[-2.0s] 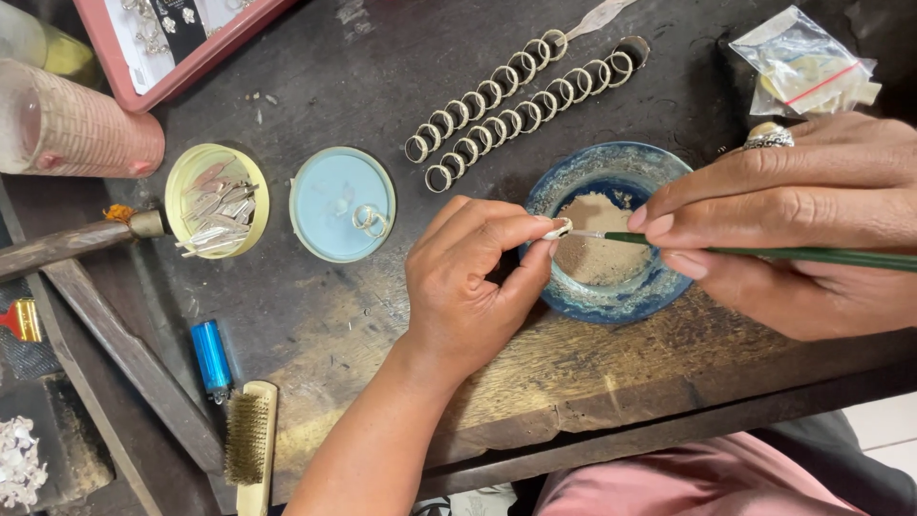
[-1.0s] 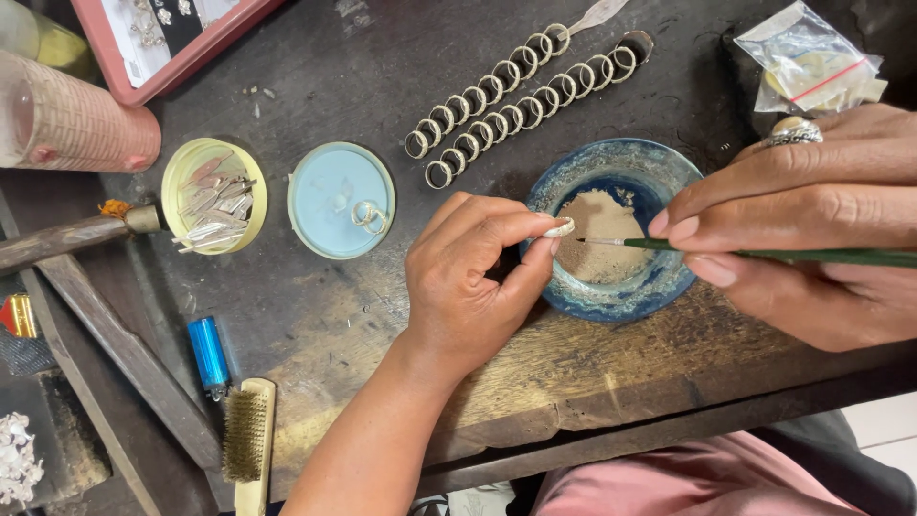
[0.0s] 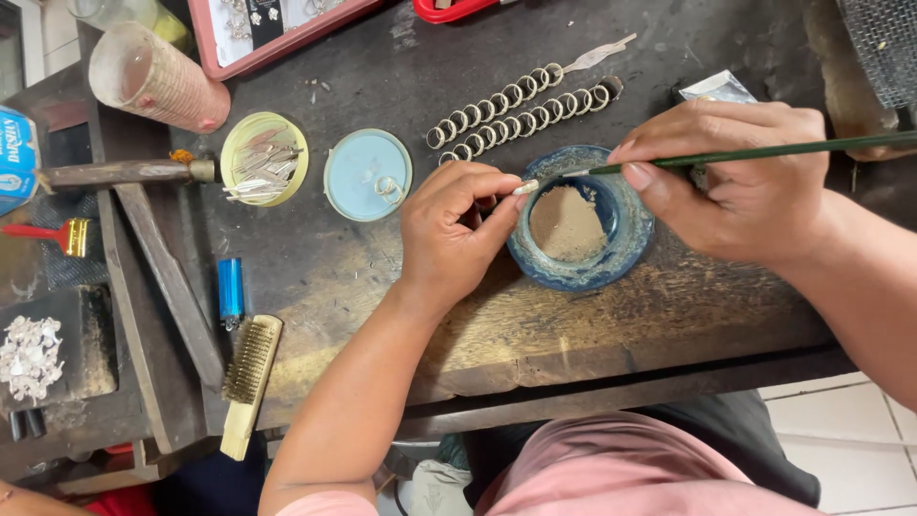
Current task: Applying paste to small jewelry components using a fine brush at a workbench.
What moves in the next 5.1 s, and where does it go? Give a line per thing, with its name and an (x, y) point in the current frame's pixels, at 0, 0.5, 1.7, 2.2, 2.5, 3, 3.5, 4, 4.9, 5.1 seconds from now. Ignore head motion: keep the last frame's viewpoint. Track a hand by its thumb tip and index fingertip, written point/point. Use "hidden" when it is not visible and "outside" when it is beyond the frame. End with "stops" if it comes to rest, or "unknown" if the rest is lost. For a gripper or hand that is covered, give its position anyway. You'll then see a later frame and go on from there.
patterned silver ring: (526, 188) (508, 210) (579, 368) (592, 366) (604, 368) (624, 355) (619, 390) (614, 400) (538, 195) (533, 165)
fine green paintbrush: (745, 155) (733, 138) (692, 387) (672, 370) (677, 360) (695, 342) (690, 382) (681, 399) (782, 119) (752, 41)
left hand: (524, 189)/(520, 187) (508, 223)/(500, 211) (582, 387)/(568, 380) (600, 393)/(577, 385) (607, 394)/(589, 388) (610, 389)/(606, 370) (590, 396)/(590, 344) (606, 404)/(599, 350) (534, 198)/(534, 197) (529, 168)/(525, 163)
right hand: (627, 159)/(620, 156) (623, 158)/(617, 152) (627, 384)/(614, 344) (615, 380)/(600, 341) (616, 364)/(605, 335) (623, 345)/(616, 322) (623, 370)/(620, 356) (620, 379)/(611, 381) (764, 116)/(705, 117) (672, 92)/(647, 104)

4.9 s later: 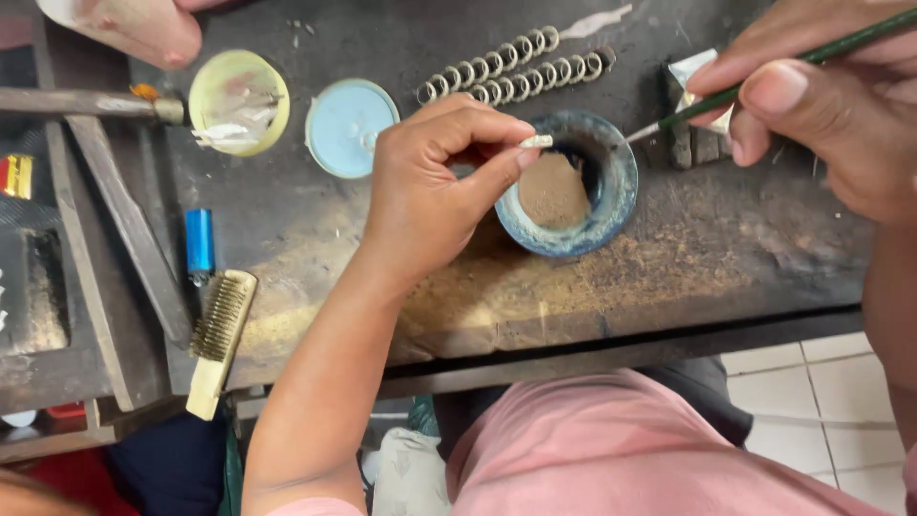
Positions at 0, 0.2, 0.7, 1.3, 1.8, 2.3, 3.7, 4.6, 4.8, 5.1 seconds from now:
patterned silver ring: (536, 142) (530, 114) (508, 113) (511, 116) (512, 122) (514, 124) stops
fine green paintbrush: (774, 75) outside (661, 95) (653, 105) (654, 103) (659, 110) (677, 56) (670, 67) stops
left hand: (532, 146)/(532, 143) (526, 119)/(523, 112) (506, 123)/(501, 108) (510, 125)/(503, 108) (512, 128)/(504, 115) (514, 130)/(506, 117) stops
right hand: (760, 69)/(702, 72) (674, 45)/(647, 58) (625, 114)/(619, 101) (594, 137)/(602, 133) (584, 147)/(593, 141) (586, 153)/(598, 151) (629, 79)/(628, 88) (624, 87)/(626, 103) stops

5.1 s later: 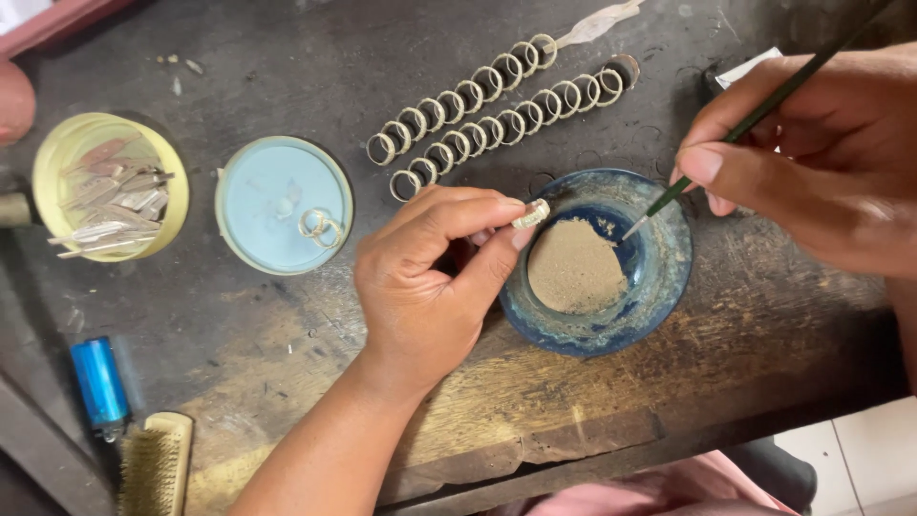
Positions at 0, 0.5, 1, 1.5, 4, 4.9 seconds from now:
patterned silver ring: (532, 215) (534, 218) (535, 220) (533, 221) (528, 223) (551, 231)
fine green paintbrush: (759, 113) (769, 220) (771, 247) (765, 269) (754, 116) (786, 107)
left hand: (531, 222)/(521, 212) (525, 220)/(524, 211) (525, 220)/(528, 211) (525, 222)/(523, 212) (527, 239)/(521, 237) (540, 227)/(543, 232)
right hand: (685, 146)/(684, 159) (755, 225)/(735, 210) (703, 254)/(700, 224) (701, 262)/(699, 236) (714, 124)/(702, 120) (689, 148)/(683, 144)

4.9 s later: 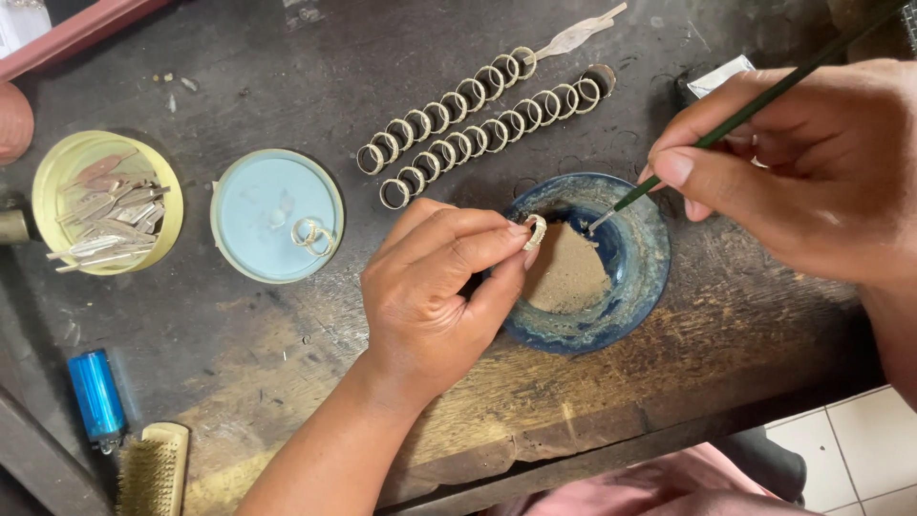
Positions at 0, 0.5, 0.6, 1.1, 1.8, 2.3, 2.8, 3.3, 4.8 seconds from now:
fine green paintbrush: (749, 110) (767, 232) (761, 244) (747, 276) (745, 300) (750, 303) (746, 301) (753, 293) (731, 132)
right hand: (662, 151)/(657, 147) (730, 235)/(704, 216) (715, 249)/(710, 223) (691, 270)/(682, 243) (687, 300)/(676, 267) (695, 289)/(680, 260) (699, 293)/(681, 270) (710, 283)/(699, 260) (675, 151)/(662, 165)

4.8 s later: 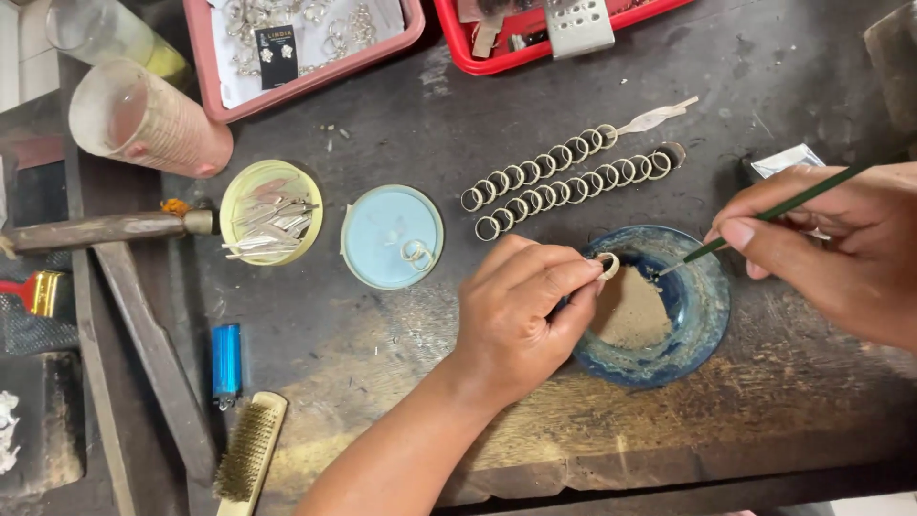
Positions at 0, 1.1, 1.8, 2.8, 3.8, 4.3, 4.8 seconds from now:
patterned silver ring: (606, 265) (610, 270) (613, 274) (617, 277) (618, 279) (606, 277) (603, 285)
fine green paintbrush: (774, 212) (786, 193) (770, 205) (798, 295) (793, 292) (779, 222) (798, 260)
right hand: (724, 223)/(713, 233) (721, 204)/(721, 214) (709, 210)/(720, 228) (745, 293)/(737, 268) (765, 296)/(745, 271) (704, 232)/(712, 241) (748, 266)/(735, 268)

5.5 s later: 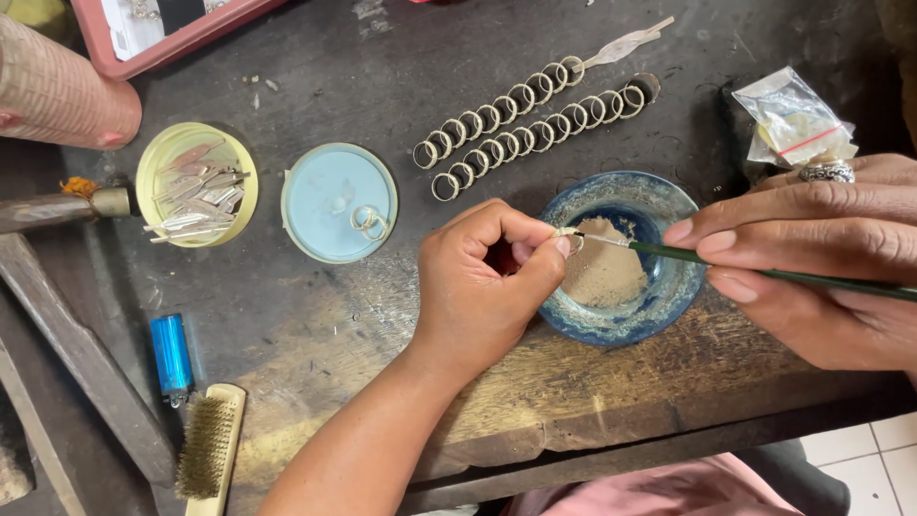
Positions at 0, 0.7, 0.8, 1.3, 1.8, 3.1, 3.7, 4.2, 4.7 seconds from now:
patterned silver ring: (569, 239) (571, 238) (571, 241) (571, 237) (575, 237) (588, 220) (592, 217) (587, 221) (583, 221)
fine green paintbrush: (752, 269) (753, 268) (750, 270) (755, 269) (766, 245) (834, 190) (793, 205) (797, 215) (848, 187)
left hand: (561, 240)/(553, 258) (562, 239)/(556, 257) (562, 239)/(556, 257) (562, 240)/(556, 255) (569, 235)/(561, 252) (580, 225)/(582, 214) (589, 224)/(584, 221) (580, 240)/(582, 225) (580, 230)/(577, 227)
right hand: (719, 268)/(699, 239) (716, 267)/(698, 243) (722, 270)/(698, 245) (723, 270)/(701, 242) (754, 252)/(731, 232) (808, 196)/(797, 166) (817, 220)/(807, 189) (785, 227)/(771, 192) (793, 177)/(785, 170)

